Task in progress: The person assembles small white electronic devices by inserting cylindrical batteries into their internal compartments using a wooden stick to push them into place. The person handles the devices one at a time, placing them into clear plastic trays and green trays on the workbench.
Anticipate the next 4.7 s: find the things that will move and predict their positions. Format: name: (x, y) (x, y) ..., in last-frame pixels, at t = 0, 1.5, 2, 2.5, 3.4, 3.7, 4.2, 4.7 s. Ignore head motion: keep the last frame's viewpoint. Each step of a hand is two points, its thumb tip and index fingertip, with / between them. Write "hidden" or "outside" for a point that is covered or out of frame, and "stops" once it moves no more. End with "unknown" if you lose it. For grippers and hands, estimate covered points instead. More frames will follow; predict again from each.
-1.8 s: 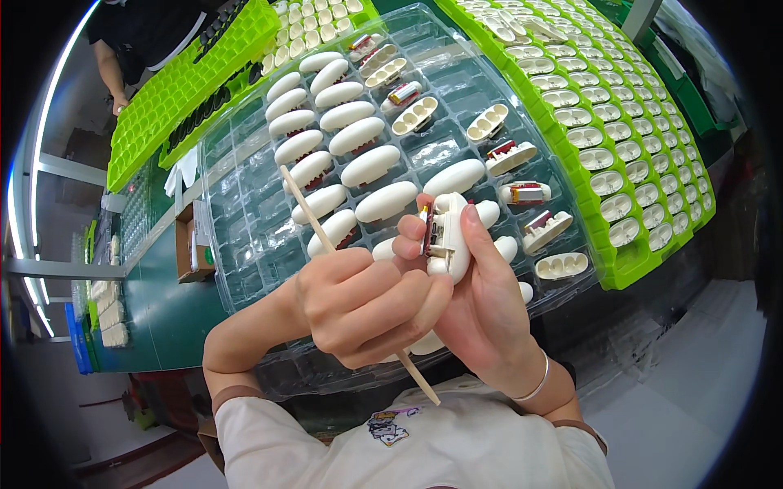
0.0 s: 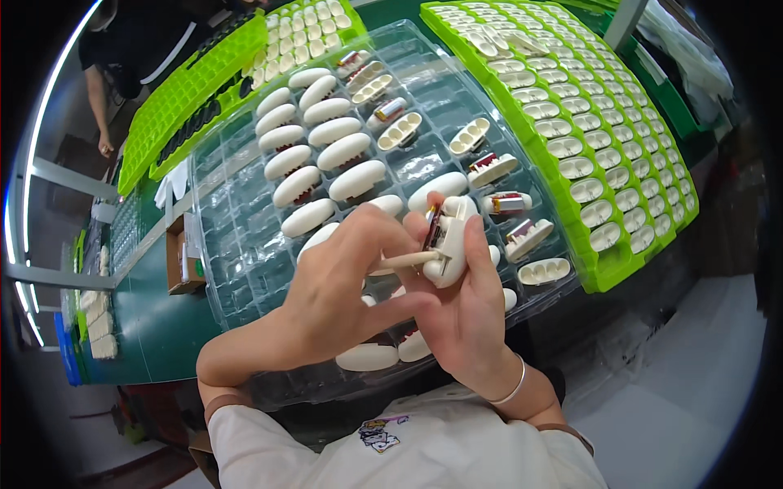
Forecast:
wooden stick: (377, 268) (422, 291) (425, 285) (424, 281) (429, 288) (420, 275) (373, 234) (345, 226)
white oval device with lid and battery: (448, 240) (489, 244) (483, 237) (482, 235) (498, 247) (483, 231) (450, 235) (436, 218)
left hand: (424, 291)/(411, 250) (422, 303)/(431, 280) (426, 297)/(434, 281) (418, 296)/(429, 276) (420, 304)/(442, 278) (409, 290)/(418, 265) (407, 253)/(405, 232) (397, 250)/(390, 220)
right hand: (484, 216)/(433, 199) (539, 258)/(495, 189) (538, 242)/(487, 184) (536, 233)/(483, 182) (534, 277)/(511, 191) (538, 231)/(480, 174) (497, 209)/(432, 176) (432, 244)/(444, 201)

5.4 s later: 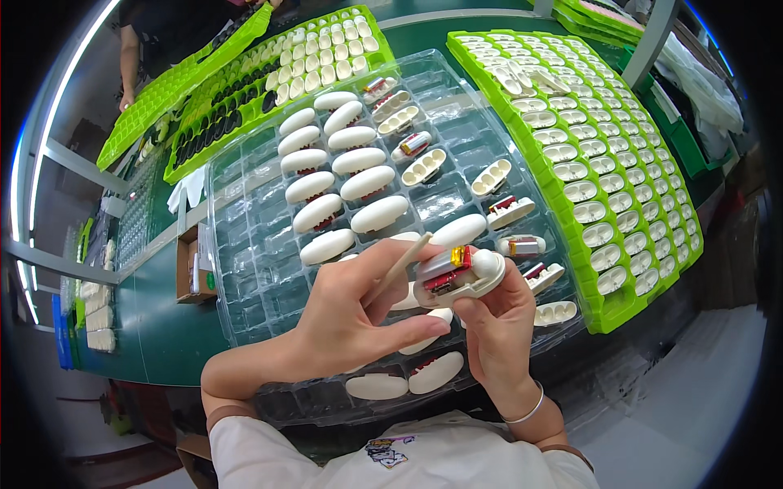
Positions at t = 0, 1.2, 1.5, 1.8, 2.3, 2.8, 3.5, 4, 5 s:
wooden stick: (385, 281) (391, 271) (375, 104) (389, 93) (418, 141) (366, 158) (355, 261) (380, 244) (381, 255)
white oval device with lid and battery: (458, 275) (465, 272) (427, 123) (420, 128) (437, 194) stops
white device insert with battery: (423, 167) (423, 167) (423, 167) (423, 167) (429, 161) (412, 147) (413, 253) (447, 269) (453, 252)
white oval lid shell: (612, 280) (612, 280) (612, 280) (612, 280) (612, 280) (609, 280) (502, 294) (469, 289) (487, 271)
left hand: (434, 314)/(430, 250) (440, 307)/(435, 252) (412, 119)/(403, 110) (405, 113)/(397, 117) (425, 171)/(415, 158) (413, 153)/(404, 144) (405, 271)/(411, 218) (439, 293)/(429, 248) (440, 290)/(433, 222)
right hand: (451, 303)/(469, 264) (458, 310)/(476, 257) (502, 289)/(531, 230) (573, 294)/(586, 276) (585, 292)/(592, 277) (629, 295)/(635, 284) (519, 319)/(529, 304) (483, 292)/(494, 266) (476, 291)/(507, 230)

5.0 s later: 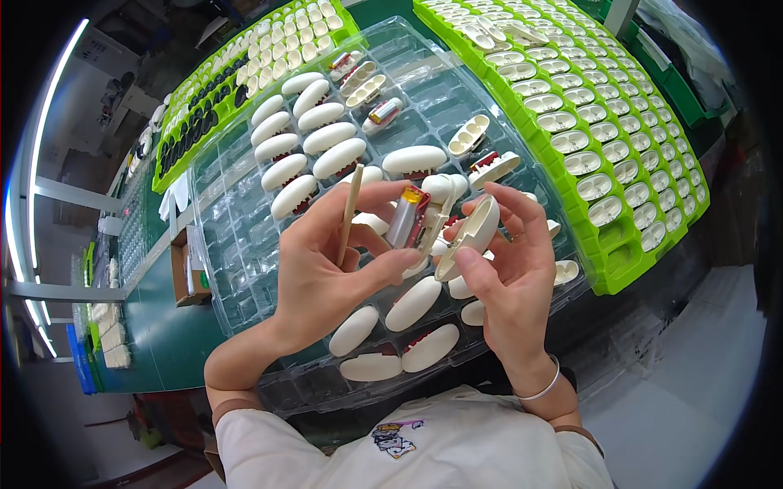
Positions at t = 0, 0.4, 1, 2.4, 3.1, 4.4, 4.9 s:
wooden stick: (346, 230) (346, 237) (342, 259) (345, 255) (361, 259) (140, 312) (171, 299)
white device insert with battery: (422, 218) (423, 224) (427, 239) (427, 238) (441, 243) (532, 232) (515, 239)
white oval lid shell: (470, 236) (473, 240) (463, 254) (452, 248) (458, 254) (550, 234) (536, 237)
left hand: (415, 261)/(399, 188) (421, 273)/(400, 197) (416, 282)/(407, 208) (413, 279)/(406, 209) (424, 284)/(420, 227) (170, 262)/(165, 262) (185, 267)/(179, 270)
right hand: (455, 258)/(485, 188) (457, 256)/(488, 197) (457, 276)/(478, 194) (450, 274)/(467, 195) (461, 272)/(451, 195) (570, 221)/(543, 174) (551, 222)/(528, 178)

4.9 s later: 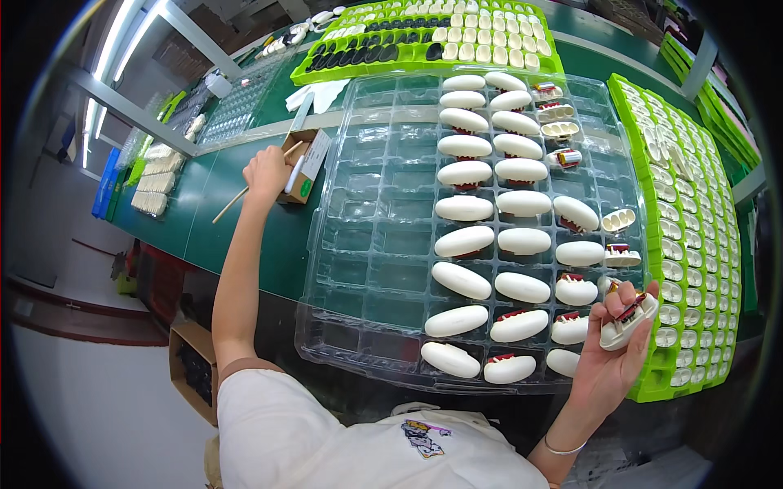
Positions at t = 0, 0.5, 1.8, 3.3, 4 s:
wooden stick: (253, 183) (259, 186) (549, 291) (545, 301) (563, 334)
white device insert with battery: (625, 318) (633, 323) (603, 293) (603, 288) (633, 301)
white oval lid shell: (633, 325) (640, 331) (608, 308) (610, 301) (635, 316)
left hand: (288, 163)/(278, 162) (296, 161)/(283, 165) (565, 313)/(563, 303) (569, 331)/(565, 305) (553, 345)/(557, 335)
right hand: (654, 320)/(650, 281) (660, 325)/(657, 286) (631, 303)/(624, 268) (632, 301)/(621, 257) (666, 314)/(662, 270)

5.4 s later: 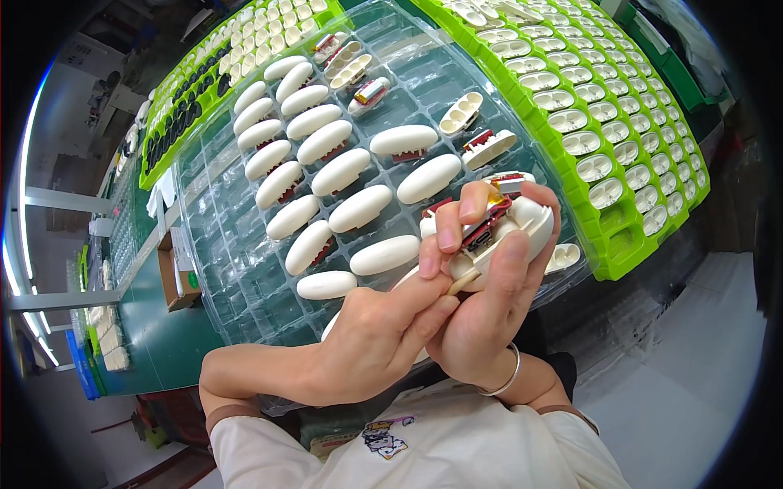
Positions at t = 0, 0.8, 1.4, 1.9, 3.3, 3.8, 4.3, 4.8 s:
wooden stick: (450, 291) (441, 280) (336, 231) (347, 271) hidden (254, 157) (317, 229) (333, 269)
white device insert with battery: (488, 230) (480, 217) (418, 208) (425, 225) (391, 119) stops
white oval lid shell: (510, 244) (497, 233) (445, 222) (427, 203) (388, 113) stops
white device insert with battery: (368, 95) (368, 95) (368, 95) (368, 95) (369, 89) (336, 133) (412, 247) (408, 247)
white oval lid shell: (606, 193) (606, 193) (606, 193) (606, 193) (606, 193) (601, 193) (469, 239) (467, 222)
left hand: (434, 299)/(448, 298) (440, 293)/(444, 282) (399, 247)/(384, 198) (392, 262)/(381, 213) (369, 96)/(353, 86) (326, 147)/(318, 124) (397, 259)/(383, 219) (385, 234)/(395, 221)
right hand: (524, 231)/(528, 177) (533, 217)/(506, 163) (424, 246)/(438, 186) (426, 256)/(447, 198) (495, 246)/(505, 203) (618, 208)/(622, 195) (503, 257)/(509, 237) (467, 243)/(487, 168)

